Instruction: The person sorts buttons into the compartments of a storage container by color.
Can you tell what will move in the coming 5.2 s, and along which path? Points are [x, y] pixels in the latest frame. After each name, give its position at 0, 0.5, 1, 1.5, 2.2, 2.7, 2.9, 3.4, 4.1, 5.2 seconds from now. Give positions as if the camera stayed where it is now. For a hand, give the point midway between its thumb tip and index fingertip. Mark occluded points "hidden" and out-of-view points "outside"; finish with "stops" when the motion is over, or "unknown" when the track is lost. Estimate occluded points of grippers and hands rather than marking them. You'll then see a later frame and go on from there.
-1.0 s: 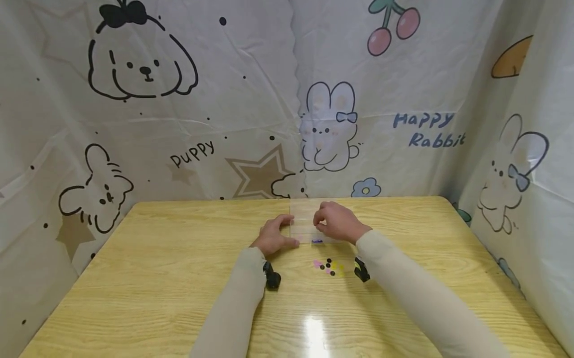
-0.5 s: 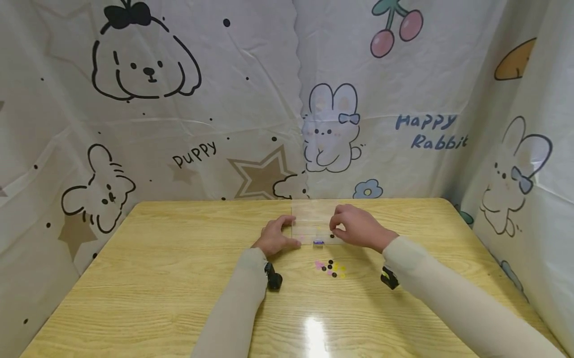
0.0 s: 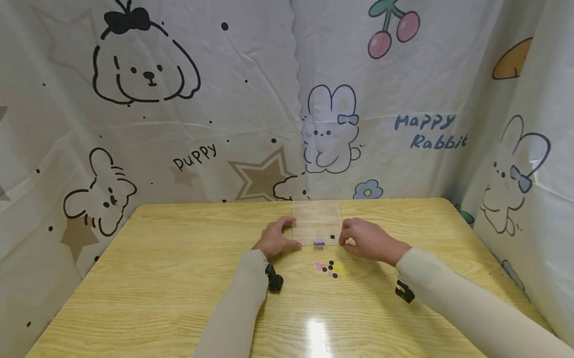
yellow button: [342, 267] [342, 267] hidden hidden [342, 267] [342, 268] [342, 267] [342, 261] [346, 248] [341, 221]
right hand: [340, 245] [344, 260] [341, 266] [342, 266] [344, 266] [345, 266] [344, 265] [341, 260] [345, 248] [338, 221]

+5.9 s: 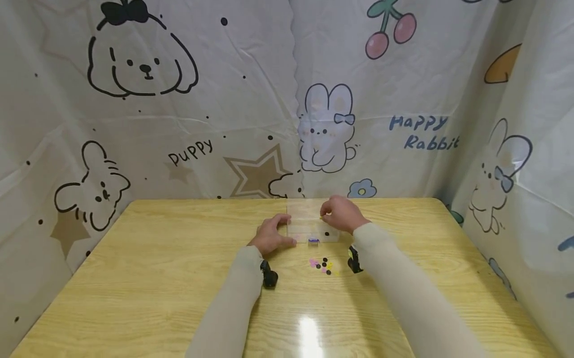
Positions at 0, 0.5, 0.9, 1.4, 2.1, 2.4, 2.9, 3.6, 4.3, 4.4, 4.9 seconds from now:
yellow button: [322, 219] [313, 218] [314, 218] [314, 219] [312, 219] [307, 224] stops
right hand: [321, 217] [312, 217] [313, 217] [313, 217] [311, 217] [310, 215] [315, 222] [319, 248] [313, 259] stops

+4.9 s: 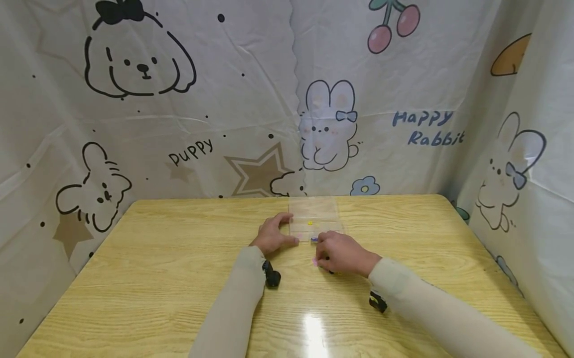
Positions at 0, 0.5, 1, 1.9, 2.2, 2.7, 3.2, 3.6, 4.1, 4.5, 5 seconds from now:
pink button: [317, 261] [318, 260] [318, 258] [321, 238] [323, 229] [320, 223] [308, 225] [303, 227] [303, 228] [303, 230] [303, 233]
right hand: [316, 260] [316, 257] [317, 257] [320, 238] [322, 230] [318, 223] [308, 225] [303, 227] [303, 227] [305, 227] [310, 225]

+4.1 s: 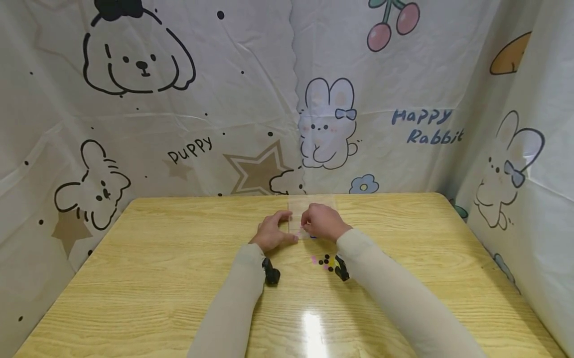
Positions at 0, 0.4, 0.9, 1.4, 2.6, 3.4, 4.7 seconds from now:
right hand: [303, 225] [304, 225] [309, 223] [319, 224] [342, 257] [337, 266] [339, 267]

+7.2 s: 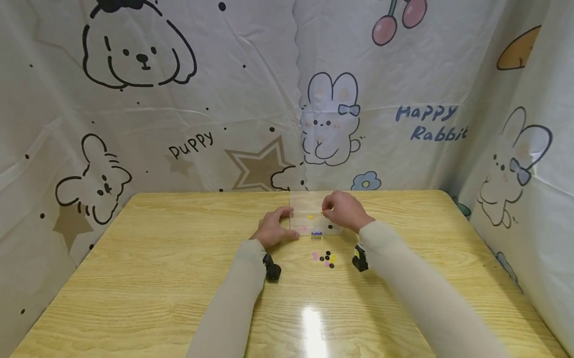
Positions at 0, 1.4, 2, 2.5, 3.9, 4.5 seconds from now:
right hand: [323, 212] [318, 212] [319, 212] [320, 211] [327, 231] [328, 250]

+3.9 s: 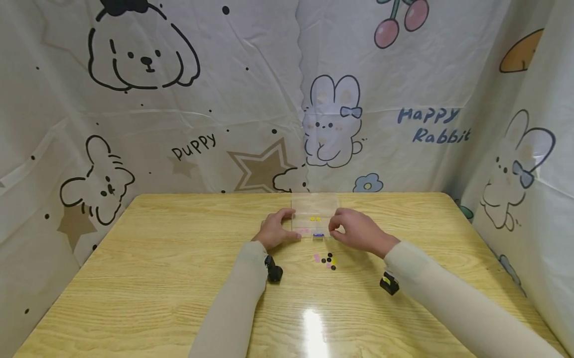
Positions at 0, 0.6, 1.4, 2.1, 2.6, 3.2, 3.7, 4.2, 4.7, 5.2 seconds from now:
black button: [324, 261] [324, 261] [324, 261] [323, 260] [323, 259] [326, 250] [336, 230] [335, 220] [334, 223] [336, 229]
right hand: [329, 233] [330, 252] [320, 257] [320, 258] [320, 258] [325, 248] [335, 230] [333, 219] stops

